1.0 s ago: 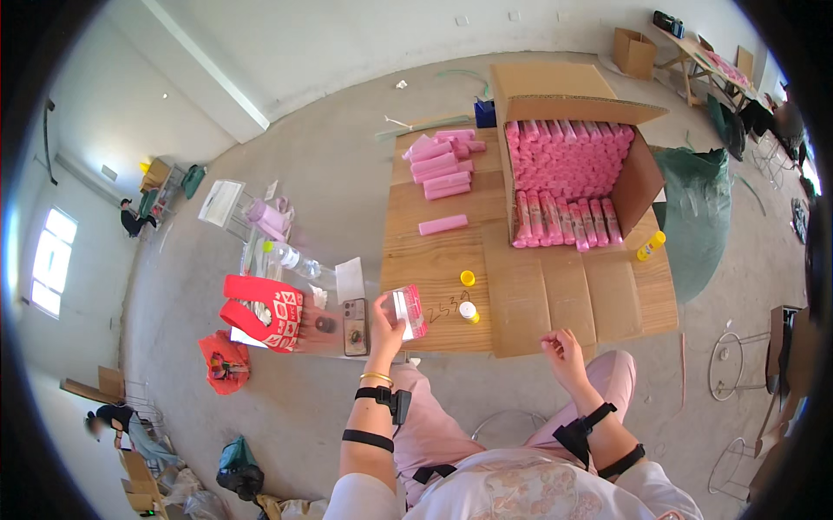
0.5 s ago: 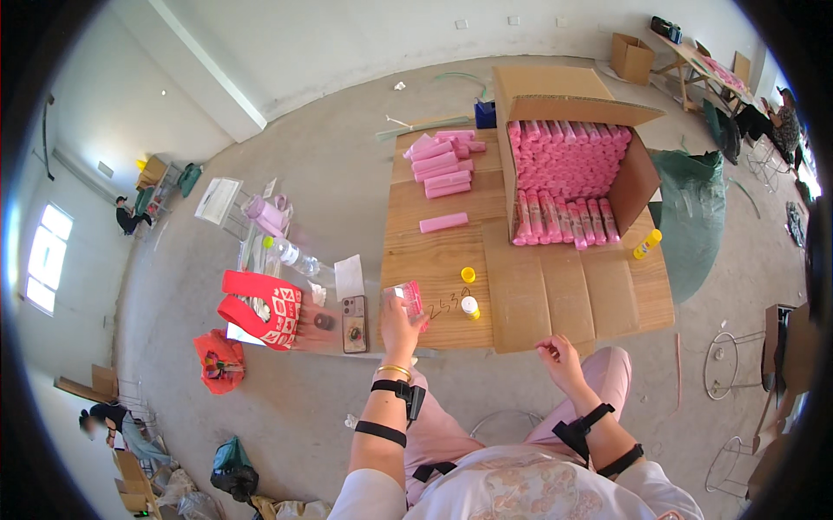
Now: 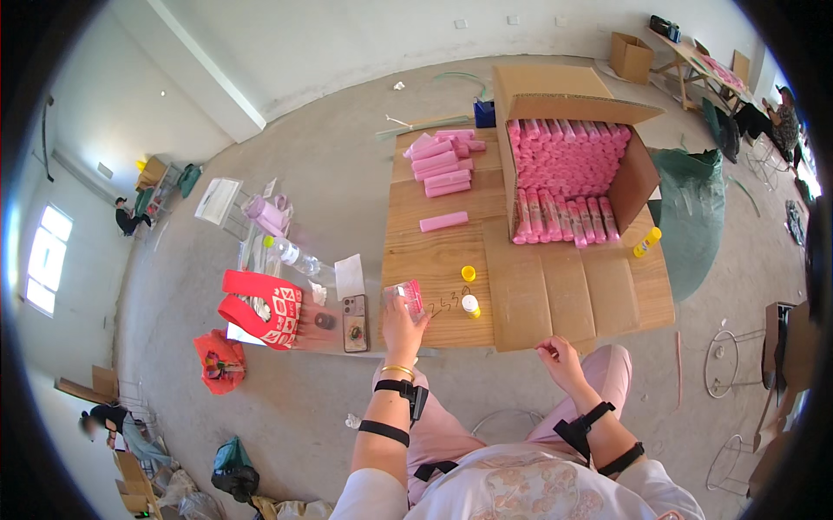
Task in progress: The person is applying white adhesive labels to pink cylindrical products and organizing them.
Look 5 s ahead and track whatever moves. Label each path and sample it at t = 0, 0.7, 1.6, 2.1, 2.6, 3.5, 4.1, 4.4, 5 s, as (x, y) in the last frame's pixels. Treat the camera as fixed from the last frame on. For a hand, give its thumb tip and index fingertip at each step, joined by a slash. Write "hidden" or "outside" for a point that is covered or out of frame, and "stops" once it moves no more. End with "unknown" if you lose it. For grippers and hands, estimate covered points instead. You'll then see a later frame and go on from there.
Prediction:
small bunch of white-backed labels: (406, 303) (386, 312) (478, 393) (494, 416) (515, 419) (521, 397) (521, 386) (499, 367) (518, 338)
left hand: (423, 315)/(406, 300) (379, 325)/(361, 305) (451, 401)/(460, 384) (481, 419)/(470, 382) (504, 426)/(497, 388) (511, 404)/(506, 371) (514, 392)/(508, 360) (492, 366)/(487, 352) (507, 346)/(500, 332)
right hand: (540, 350)/(540, 348) (537, 352)/(537, 350) (501, 391)/(500, 383) (524, 410)/(528, 393) (543, 393)/(543, 388) (551, 378)/(543, 371) (540, 373)/(540, 372) (524, 370)/(523, 366) (535, 335)/(538, 336)

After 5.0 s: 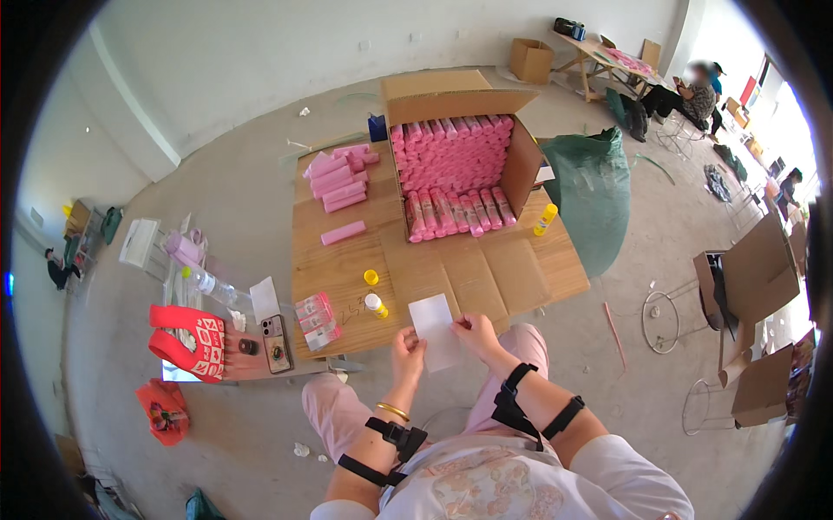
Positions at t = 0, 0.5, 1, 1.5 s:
small bunch of white-backed labels: (435, 331) (439, 320) stops
left hand: (425, 341)/(416, 329) (426, 355)/(424, 339) (437, 359)/(436, 333) (446, 355)/(440, 331)
right hand: (451, 326)/(454, 327) (454, 314)/(458, 314) (455, 312)/(460, 311) (457, 314)/(461, 305)

